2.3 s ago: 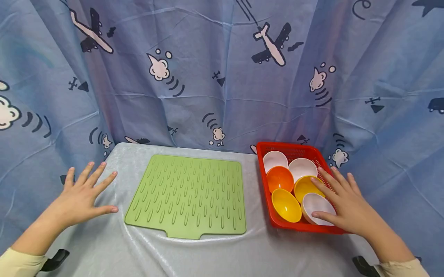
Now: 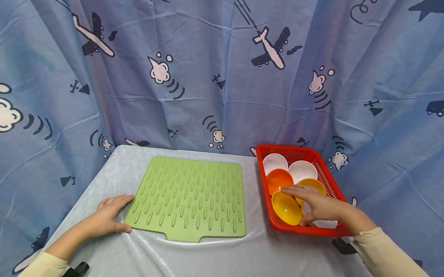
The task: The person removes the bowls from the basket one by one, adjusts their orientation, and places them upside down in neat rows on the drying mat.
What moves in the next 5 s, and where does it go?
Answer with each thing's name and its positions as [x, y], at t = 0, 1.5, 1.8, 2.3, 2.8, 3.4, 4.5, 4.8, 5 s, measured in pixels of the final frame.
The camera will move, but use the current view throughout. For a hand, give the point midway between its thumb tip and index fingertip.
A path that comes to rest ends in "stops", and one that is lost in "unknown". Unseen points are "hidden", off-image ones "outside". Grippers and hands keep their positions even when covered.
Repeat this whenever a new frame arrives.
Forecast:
yellow plastic bowl: [286, 208] [288, 200] [291, 195] [285, 190] [269, 192] [245, 199] [224, 203] [219, 205] [217, 207]
right hand: [296, 207] [293, 200] [295, 195] [290, 190] [273, 192] [250, 200] [231, 203] [226, 205] [224, 207]

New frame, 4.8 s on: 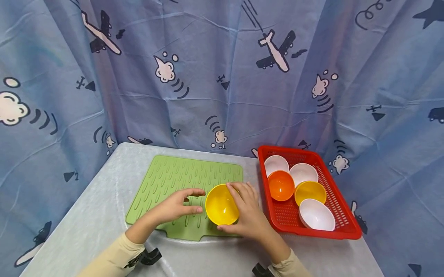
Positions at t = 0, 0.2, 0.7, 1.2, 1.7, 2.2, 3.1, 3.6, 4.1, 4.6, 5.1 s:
yellow plastic bowl: [222, 205] [220, 207] [219, 206] [211, 191] [216, 198] [217, 197] [205, 190] [188, 177] [175, 167] [168, 163] [167, 163]
left hand: [212, 200] [214, 203] [214, 203] [211, 196] [215, 204] [213, 197] [203, 189] [186, 176] [175, 166] [169, 163] [168, 163]
right hand: [229, 205] [227, 207] [226, 207] [233, 195] [231, 198] [232, 198] [221, 192] [204, 179] [191, 169] [184, 165] [182, 165]

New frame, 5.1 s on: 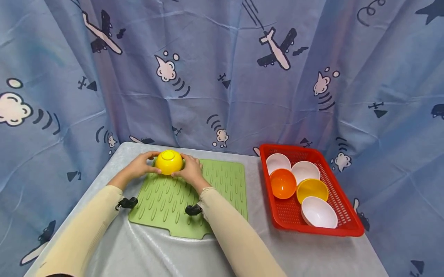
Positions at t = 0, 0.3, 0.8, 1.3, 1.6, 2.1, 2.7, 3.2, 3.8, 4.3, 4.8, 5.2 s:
right hand: [184, 164] [183, 165] [182, 166] [182, 166] [182, 167] [185, 162] [205, 152] [241, 148] [278, 159] [288, 174] [291, 180] [290, 184]

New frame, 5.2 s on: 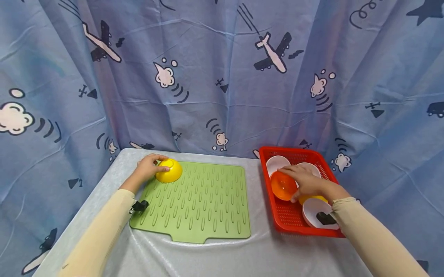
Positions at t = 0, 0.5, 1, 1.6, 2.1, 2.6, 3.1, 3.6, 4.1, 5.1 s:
orange plastic bowl: [284, 185] [282, 185] [284, 175] [291, 167] [273, 176] [242, 192] [228, 202] [226, 201] [225, 199] [222, 199]
left hand: [176, 163] [176, 162] [176, 163] [176, 163] [176, 162] [176, 162] [176, 162] [199, 179] [215, 196] [217, 200]
right hand: [290, 185] [289, 185] [292, 175] [298, 166] [280, 174] [250, 191] [236, 203] [233, 201] stops

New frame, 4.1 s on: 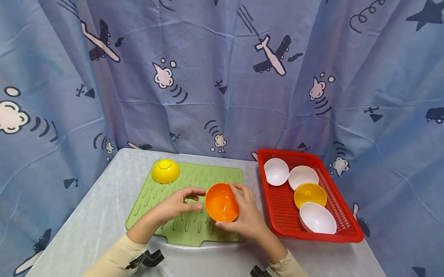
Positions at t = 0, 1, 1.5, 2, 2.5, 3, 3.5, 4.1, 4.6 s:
orange plastic bowl: [222, 202] [219, 202] [213, 197] [215, 201] [215, 201] [213, 201] [211, 200] [202, 185] [199, 174]
left hand: [212, 198] [215, 202] [214, 202] [215, 206] [215, 200] [213, 200] [211, 198] [201, 185] [200, 174]
right hand: [230, 203] [228, 203] [232, 197] [230, 200] [230, 200] [229, 201] [226, 200] [217, 186] [214, 175]

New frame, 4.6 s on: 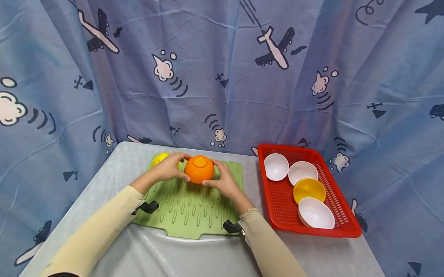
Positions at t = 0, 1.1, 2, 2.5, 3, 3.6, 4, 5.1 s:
left hand: [200, 169] [200, 170] [209, 164] stops
right hand: [214, 170] [213, 171] [213, 172] [212, 162] [218, 144] [262, 140] [278, 152] [282, 167]

